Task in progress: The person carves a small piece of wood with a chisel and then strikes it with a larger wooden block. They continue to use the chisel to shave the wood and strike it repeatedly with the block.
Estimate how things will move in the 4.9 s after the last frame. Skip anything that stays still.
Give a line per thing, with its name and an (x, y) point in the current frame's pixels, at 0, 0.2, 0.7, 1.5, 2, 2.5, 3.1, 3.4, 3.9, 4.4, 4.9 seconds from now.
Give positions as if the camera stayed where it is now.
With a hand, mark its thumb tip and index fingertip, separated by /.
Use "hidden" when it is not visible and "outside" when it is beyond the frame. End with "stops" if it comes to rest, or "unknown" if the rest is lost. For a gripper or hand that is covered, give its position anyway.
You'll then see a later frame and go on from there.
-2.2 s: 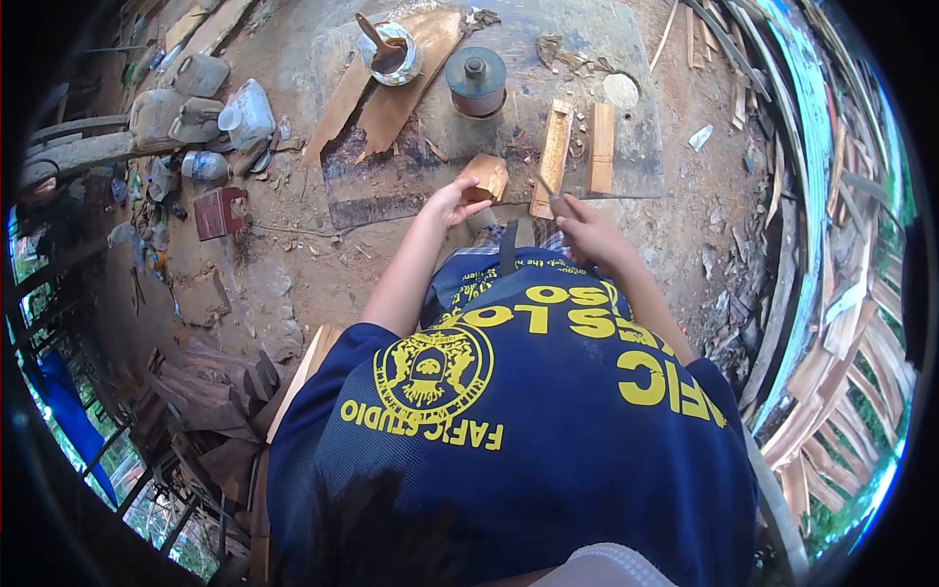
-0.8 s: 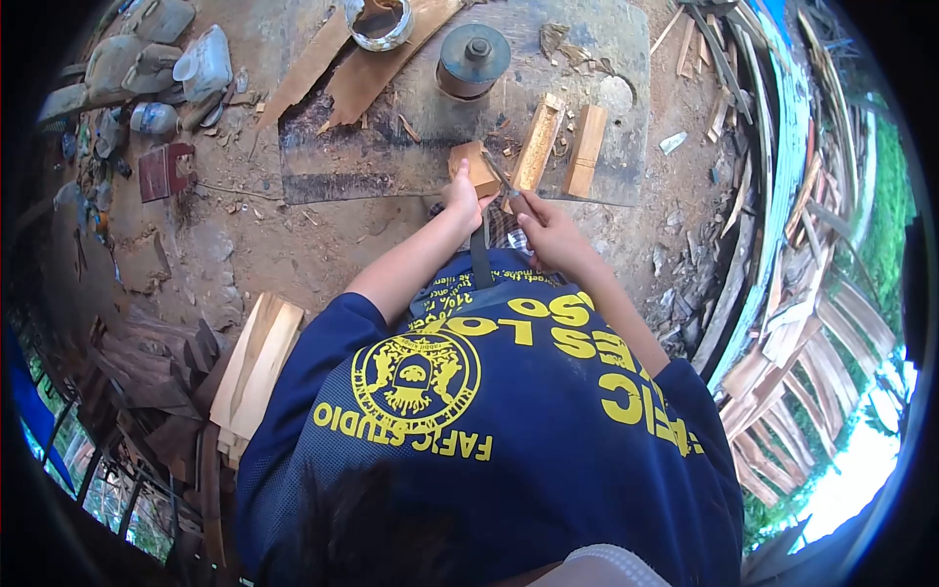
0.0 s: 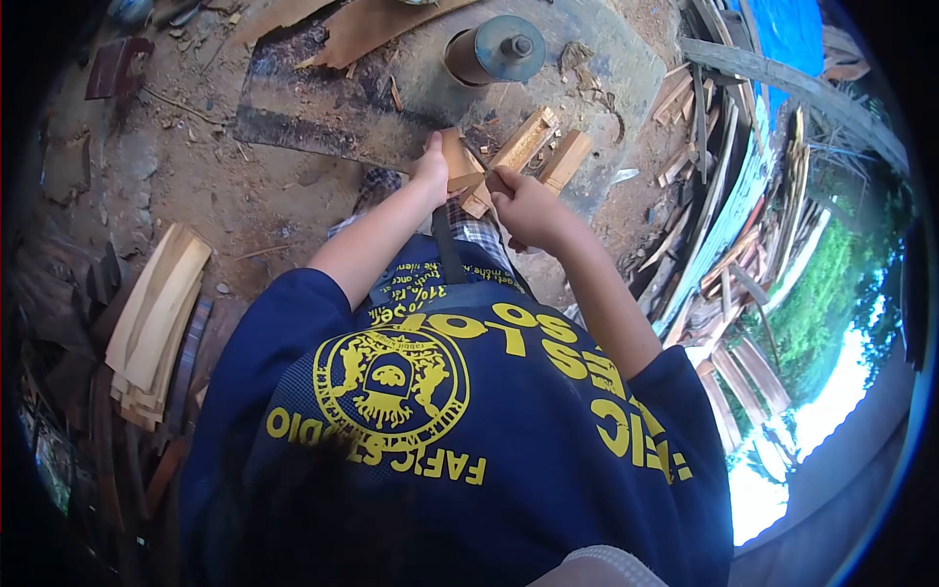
wooden-handled chisel: (493, 179) (487, 172) (486, 161) (488, 184) (484, 178) (494, 180) (501, 198) (515, 211) (511, 199) (511, 191) (525, 207)
left hand: (433, 133)/(456, 146) (429, 132)/(459, 142) (437, 134)/(439, 165) (435, 132)/(443, 164) (436, 132)/(448, 160) (429, 130)/(449, 153) (433, 132)/(456, 153) (434, 132)/(456, 153) (435, 133)/(456, 155) (432, 134)/(454, 156) (433, 138)/(436, 168)
right hand: (497, 197)/(496, 178) (488, 185)/(492, 165) (484, 172)/(488, 150) (491, 203)/(494, 172) (487, 189)/(489, 160) (498, 193)/(498, 173) (504, 215)/(505, 191) (524, 232)/(519, 205) (518, 219)/(514, 197) (514, 207)/(514, 185) (534, 221)/(525, 201)

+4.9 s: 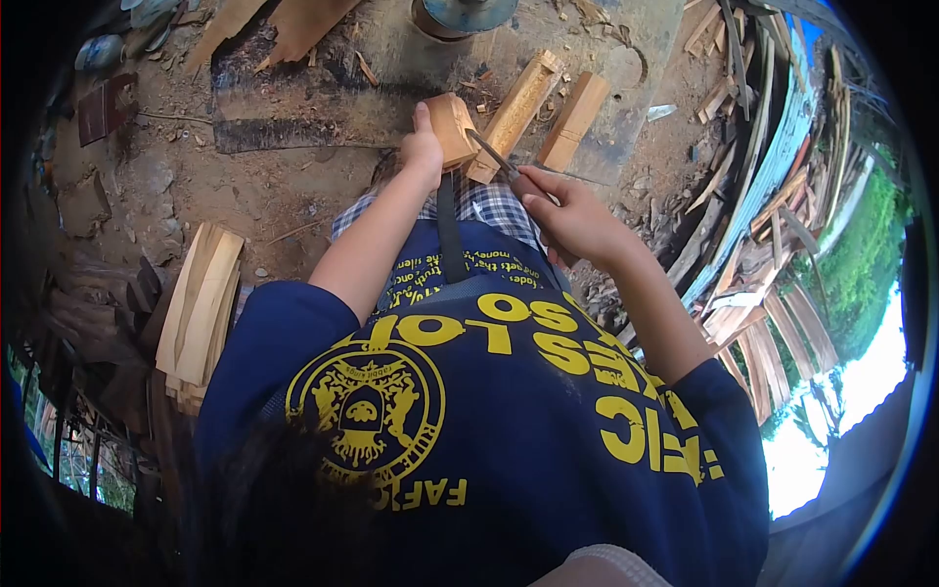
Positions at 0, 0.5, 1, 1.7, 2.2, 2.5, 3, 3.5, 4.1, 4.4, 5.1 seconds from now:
small carved wood piece: (452, 129) (454, 128) (446, 126) (448, 122) (447, 124) (446, 124) (430, 115) (435, 122) (439, 133) (444, 130) (445, 127)
wooden-handled chisel: (518, 181) (507, 167) (513, 174) (497, 137) (498, 142) (527, 187) (532, 182) (530, 178) (516, 181) (524, 176) (531, 159)
left hand: (420, 106)/(434, 135) (417, 107)/(442, 127) (415, 102)/(444, 119) (412, 101)/(450, 114) (413, 101)/(447, 117) (416, 100)/(447, 116) (410, 104)/(447, 115) (415, 109)/(449, 122) (408, 117)/(455, 130) (409, 117)/(455, 123) (410, 116)/(459, 119)
right hand: (528, 199)/(521, 172) (513, 189)/(508, 162) (526, 191)/(519, 167) (501, 148)/(501, 129) (503, 151)/(501, 131) (541, 203)/(530, 177) (545, 204)/(536, 180) (540, 202)/(534, 173) (527, 211)/(521, 175) (537, 204)/(530, 171) (547, 177)/(535, 155)

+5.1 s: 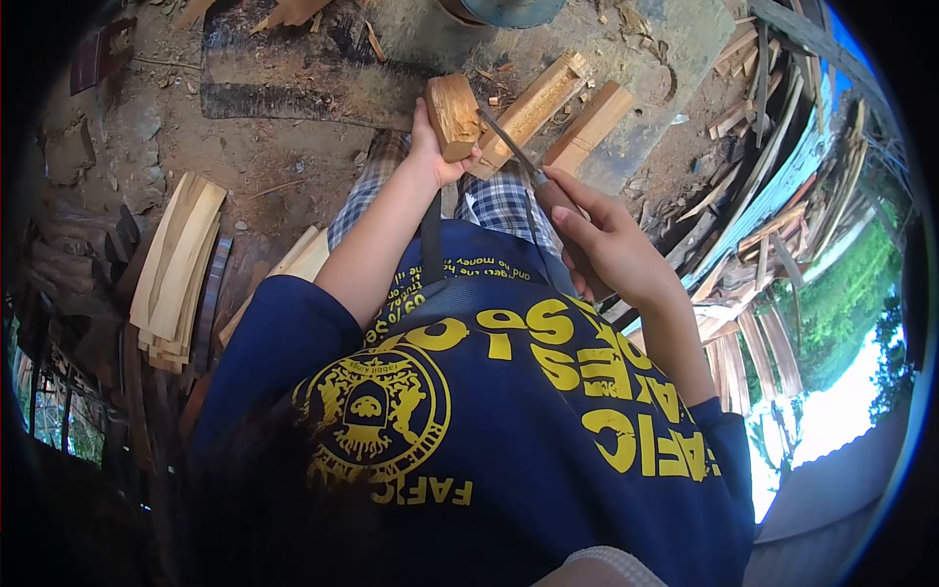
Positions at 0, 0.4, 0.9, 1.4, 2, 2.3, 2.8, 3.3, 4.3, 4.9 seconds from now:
small carved wood piece: (452, 116) (453, 114) (459, 118) (445, 117) (435, 69) (452, 83) (461, 105) (467, 105) (474, 103) (477, 100)
wooden-handled chisel: (544, 186) (539, 177) (494, 126) (544, 136) (534, 178) (516, 182) (511, 190) (513, 186) stops
left hand: (415, 99)/(468, 109) (415, 102)/(467, 111) (414, 100)/(469, 107) (432, 107)/(465, 123) (411, 40)/(392, 44) (463, 53)/(443, 46) (442, 66)/(428, 66) stops
right hand: (558, 214)/(548, 179) (553, 204)/(545, 170) (495, 140)/(495, 115) (547, 156)/(550, 128) (533, 209)/(537, 171) (515, 208)/(520, 172) (514, 217)/(519, 182) (514, 208)/(523, 175) (515, 202)/(521, 172) (511, 196)/(520, 166)

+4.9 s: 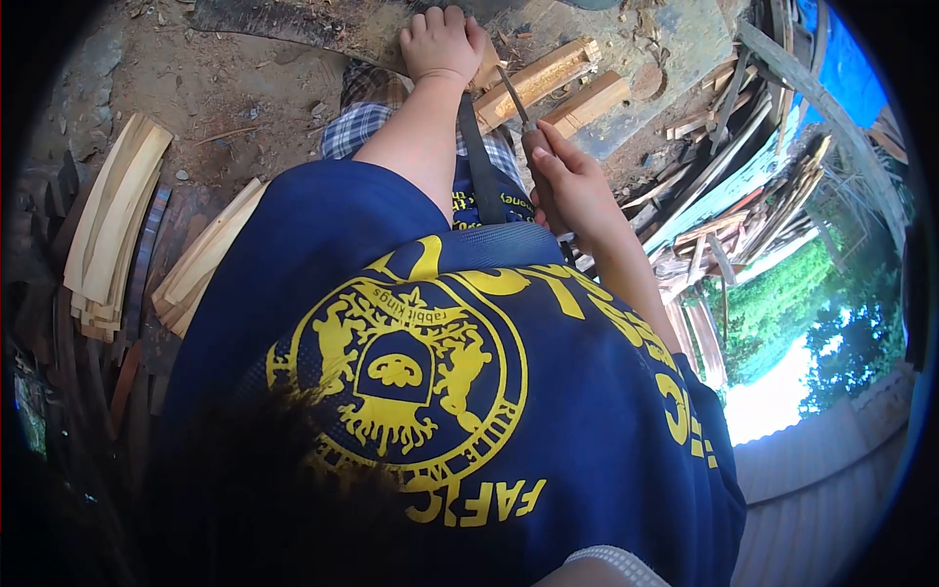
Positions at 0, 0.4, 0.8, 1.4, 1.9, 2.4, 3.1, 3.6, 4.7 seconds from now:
small carved wood piece: (486, 60) (482, 60) (476, 65) (452, 57) stops
wooden-handled chisel: (533, 139) (555, 150) (529, 164) (553, 178) (633, 137) (629, 141) (626, 159) (608, 160) (604, 154)
long grooved wooden block: (538, 82) (538, 82) (538, 82) (538, 82) (540, 83) (559, 104) (599, 139) (635, 221) (619, 226)
left hand: (470, 21)/(453, 22) (467, 19)/(454, 22) (479, 32)/(465, 12) (560, 213)/(596, 198) (642, 153)/(658, 141) (641, 149)/(652, 145) (648, 179)/(639, 167) (624, 192)/(631, 175) (610, 186)/(631, 182)
right hand: (539, 152)/(541, 127) (564, 133)/(542, 122) (535, 138)/(525, 105) (570, 130)/(540, 114) (497, 114)/(534, 128) (536, 145)/(519, 133) (567, 176)/(569, 165) (558, 309)/(598, 286) (563, 308)/(596, 287)

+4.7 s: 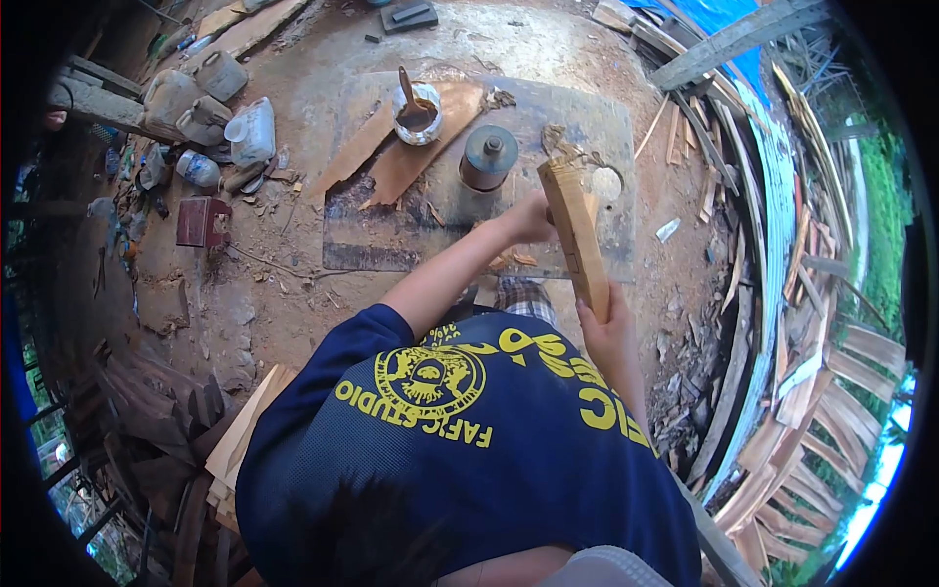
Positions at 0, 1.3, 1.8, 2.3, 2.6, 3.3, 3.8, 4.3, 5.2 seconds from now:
small carved wood piece: (499, 258) (499, 258) (499, 258) (499, 258) (499, 258) (446, 251) (441, 215) (431, 256) (456, 230)
wooden-handled chisel: (547, 217) (524, 216) (517, 217) (507, 223) (480, 205) (423, 249) (416, 218) (404, 284) (448, 234)
long grooved wooden block: (577, 238) (599, 256) (584, 240) (547, 225) (613, 223) (560, 261) (600, 281) (592, 270) (604, 301)
left hand: (568, 230)/(574, 218) (536, 233)/(530, 228) (530, 234)/(524, 232) (519, 239)/(521, 230) (498, 215)/(493, 212) (438, 257)/(421, 244) (434, 220)/(420, 202) (414, 285)/(410, 273) (469, 224)/(462, 226)
right hand: (582, 304)/(598, 280) (588, 316)/(598, 306) (578, 311)/(593, 296) (554, 304)/(570, 293) (599, 285)/(610, 277) (562, 310)/(572, 303) (591, 323)/(599, 320) (583, 322)/(592, 316) (591, 338)/(599, 333)

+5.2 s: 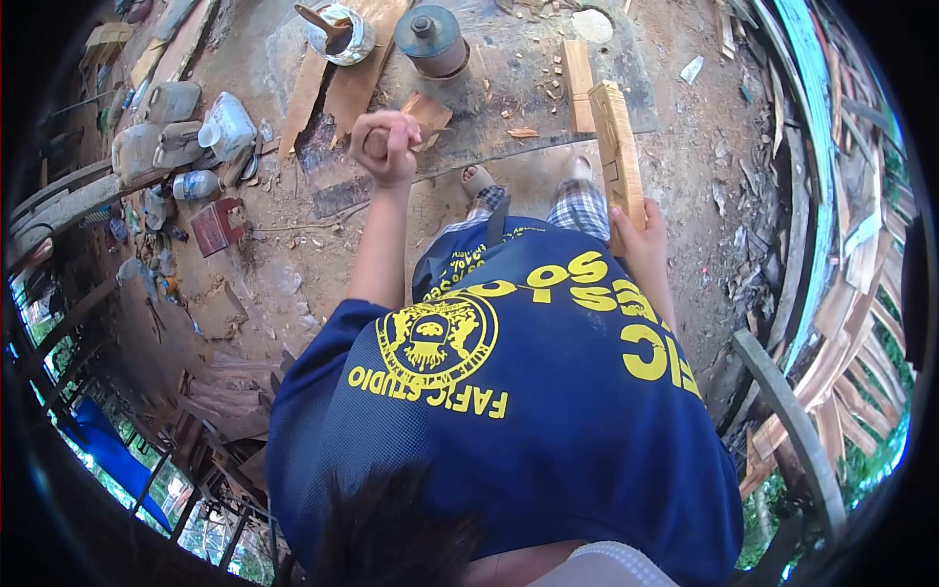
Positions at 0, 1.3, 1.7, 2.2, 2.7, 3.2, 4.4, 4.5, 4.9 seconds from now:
wooden-handled chisel: (377, 144) (418, 98) (448, 92) (513, 139) (501, 135) (476, 122) (467, 115) (449, 112) (456, 123)
long grooved wooden block: (619, 158) (617, 147) (635, 154) (627, 147) (623, 144) (653, 49) (438, 88) outside (434, 107)
left hand: (397, 123)/(392, 127) (437, 80)/(432, 86) (463, 75)/(457, 77) (534, 138)/(529, 131) (516, 134)/(513, 123) (490, 108)/(481, 110) (477, 107)/(460, 102) (461, 103)/(443, 104) (472, 114)/(455, 95)
right hand: (614, 209)/(624, 200) (633, 197)/(644, 177) (644, 204)/(654, 189) (640, 197)/(647, 186) (636, 193)/(642, 177) (625, 171)/(642, 124) (516, 144)/(513, 99) (548, 113)/(571, 24) (496, 162)/(501, 126)

